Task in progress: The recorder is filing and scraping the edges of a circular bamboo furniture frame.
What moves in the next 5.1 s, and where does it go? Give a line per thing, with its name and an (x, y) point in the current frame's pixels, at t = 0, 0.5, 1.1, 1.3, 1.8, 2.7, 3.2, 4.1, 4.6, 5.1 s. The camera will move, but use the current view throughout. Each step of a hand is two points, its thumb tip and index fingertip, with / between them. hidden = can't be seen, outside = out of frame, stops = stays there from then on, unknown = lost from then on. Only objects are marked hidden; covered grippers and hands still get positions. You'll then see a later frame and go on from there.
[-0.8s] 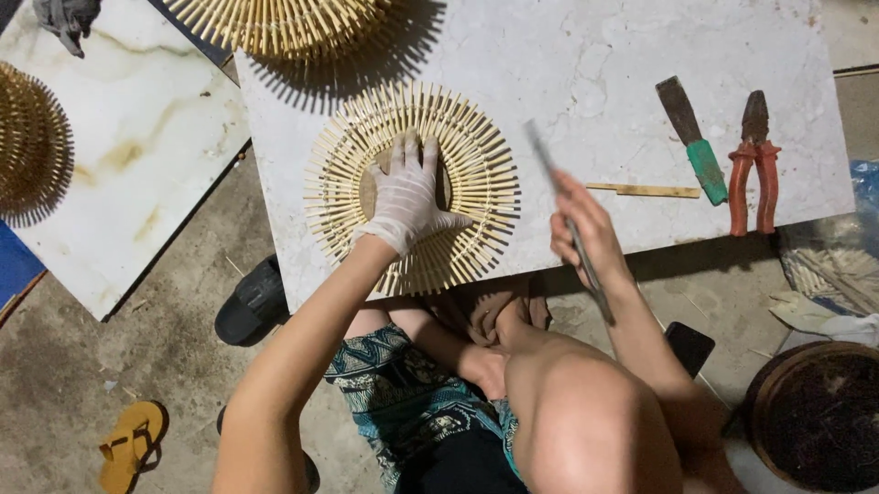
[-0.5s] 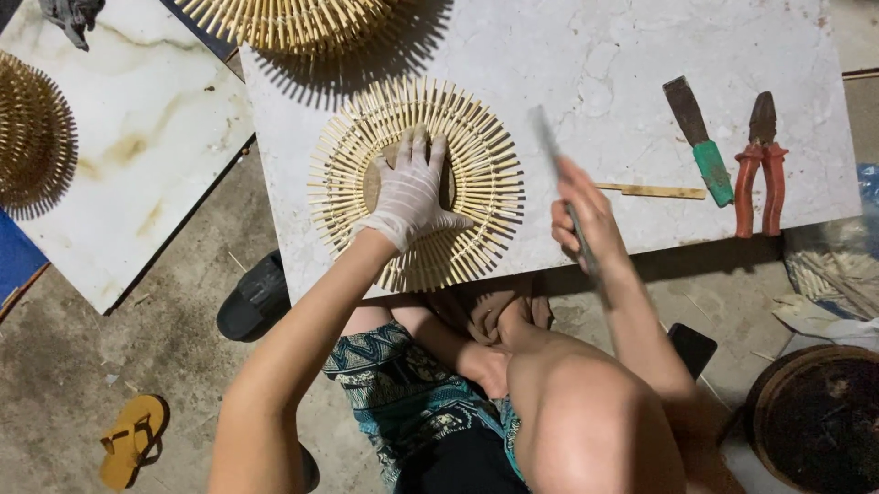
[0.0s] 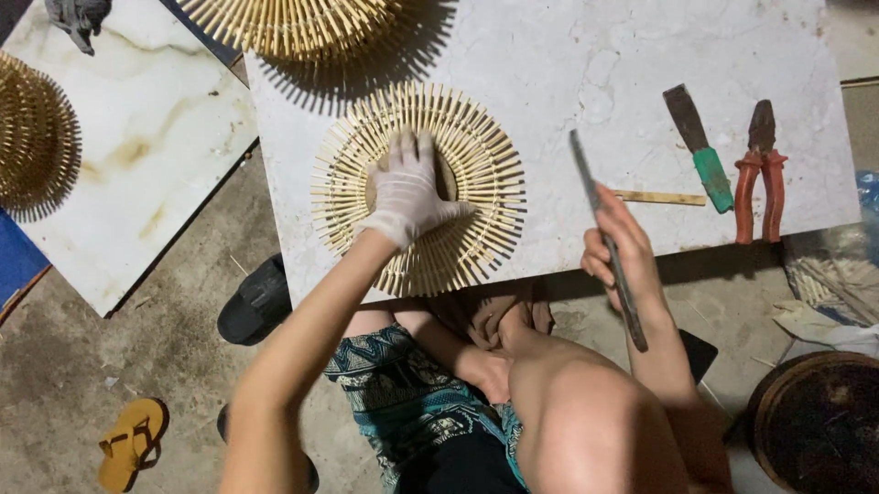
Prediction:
circular bamboo spoke frame: (418, 189) (421, 192) (416, 199) (418, 201) (419, 198) (422, 198) (424, 198) (429, 196) (432, 202) (436, 201)
long flat metal file: (608, 240) (569, 231) (586, 256) (593, 243) (583, 226) (587, 224) (573, 243) (578, 239) (588, 244) (587, 234)
round wooden disc with block handle: (411, 189) (414, 192) (413, 201) (415, 202) (413, 200) (418, 197) (420, 198) (426, 197) (428, 204) (424, 213)
left hand: (474, 224)/(436, 132) (475, 221)/(425, 130) (481, 230)/(425, 143) (481, 230)/(423, 145) (475, 236)/(428, 147) (459, 254)/(449, 153) (474, 221)/(403, 160) (461, 247)/(433, 168) (455, 257)/(439, 173) (338, 251)/(310, 236)
right hand: (598, 216)/(585, 186) (557, 202)/(549, 177) (578, 234)/(565, 204) (577, 226)/(568, 193) (573, 209)/(561, 179) (568, 213)/(564, 181) (568, 214)/(561, 188) (576, 218)/(565, 186) (573, 221)/(562, 189) (575, 211)/(569, 177)

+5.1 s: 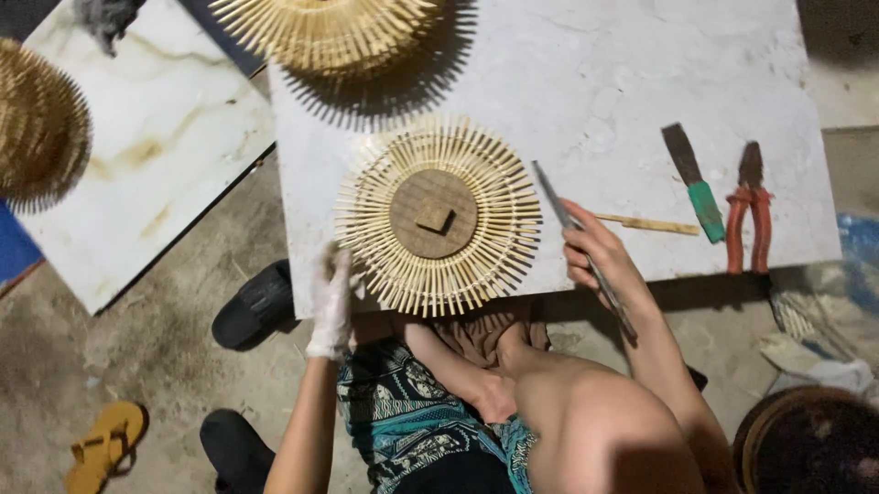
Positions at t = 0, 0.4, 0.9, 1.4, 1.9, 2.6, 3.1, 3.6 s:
circular bamboo spoke frame: (438, 215) (453, 217) (454, 192) outside outside stops
long flat metal file: (585, 251) (643, 187) (551, 226) (707, 227) (630, 212) (625, 219) stops
round wooden disc with block handle: (434, 214) (434, 214) (434, 214) (434, 214) (434, 214) (435, 219) (464, 250) (878, 356)
left hand: (347, 253)/(318, 237) (365, 264)/(384, 254) (344, 264)/(368, 246) (259, 34)/(280, 28) (338, 184)/(366, 167) (433, 251)/(413, 234) (416, 260)/(379, 227) (414, 239)/(382, 214)
right hand: (575, 229)/(569, 199) (559, 220)/(565, 195) (490, 219)/(492, 212) (664, 208)/(659, 221) (616, 217)/(643, 191) (458, 232)/(461, 203) (479, 257)/(469, 225) (878, 364)/outside

